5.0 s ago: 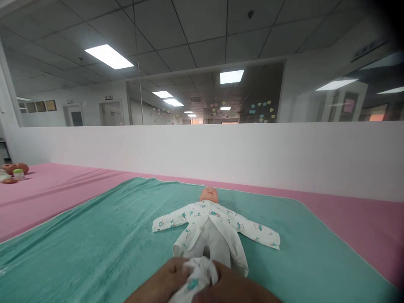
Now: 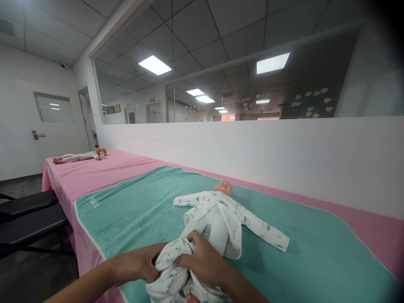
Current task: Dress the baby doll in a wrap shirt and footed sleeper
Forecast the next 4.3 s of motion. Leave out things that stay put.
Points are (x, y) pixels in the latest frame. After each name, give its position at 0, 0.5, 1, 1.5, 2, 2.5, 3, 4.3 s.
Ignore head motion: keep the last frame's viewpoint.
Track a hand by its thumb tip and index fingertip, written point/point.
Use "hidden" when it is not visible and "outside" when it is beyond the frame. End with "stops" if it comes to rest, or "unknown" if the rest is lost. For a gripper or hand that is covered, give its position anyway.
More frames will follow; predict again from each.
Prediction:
white printed baby pants: (174, 274) (182, 268) (190, 263) (196, 266) (196, 266) (196, 266) (196, 266) (202, 256)
white printed wrap shirt: (218, 208) (218, 208) (218, 208) (214, 199) (212, 198) (215, 197) (216, 197) (214, 193)

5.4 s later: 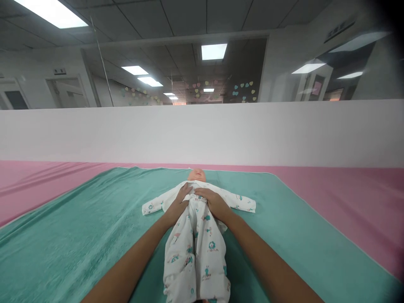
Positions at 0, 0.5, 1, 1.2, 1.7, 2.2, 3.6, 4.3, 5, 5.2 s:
white printed baby pants: (196, 245) (197, 247) (199, 245) (198, 246) (203, 247) (205, 248) (204, 247) (204, 247) (205, 255) (205, 251)
left hand: (187, 200)/(192, 187) (186, 200)/(184, 192) unknown
right hand: (208, 198)/(194, 193) (213, 197)/(211, 197) (213, 206)/(206, 203) (214, 210)/(206, 200) (213, 205)/(209, 202) (218, 196)/(217, 202) (204, 196)/(203, 197) (201, 181)/(201, 185) (205, 199)/(209, 201) (207, 201)/(210, 201)

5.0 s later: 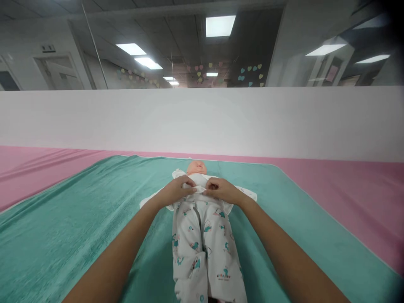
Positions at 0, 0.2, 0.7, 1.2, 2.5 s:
white printed baby pants: (204, 244) (204, 240) (203, 225) (204, 225) (201, 223)
left hand: (192, 186)/(193, 185) (195, 193)/(192, 191) (193, 174)/(195, 176) (190, 175)/(185, 180) (188, 176)/(185, 180)
right hand: (205, 191)/(209, 192) (208, 193)/(211, 193) (204, 177)/(204, 180) (208, 178)/(214, 186) (213, 182)/(216, 190)

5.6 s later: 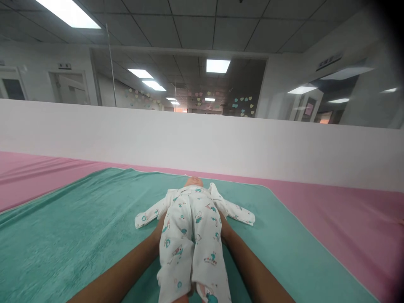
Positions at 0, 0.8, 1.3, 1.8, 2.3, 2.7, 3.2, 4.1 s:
white printed baby pants: (192, 236) (189, 244) (187, 248) (190, 245) (191, 234) (192, 246) stops
white printed wrap shirt: (193, 190) (193, 190) (193, 190) (193, 190) (193, 190) (192, 194) (190, 196) (186, 198)

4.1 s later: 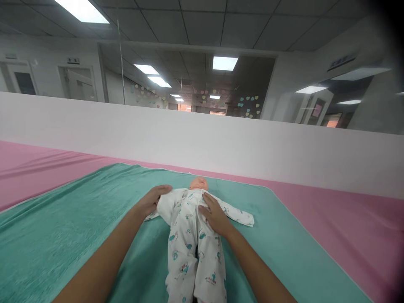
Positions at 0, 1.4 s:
white printed wrap shirt: (194, 196) (195, 207)
left hand: (173, 189)/(171, 192) (199, 233)/(194, 241)
right hand: (203, 204)/(203, 193) (202, 189)/(203, 191)

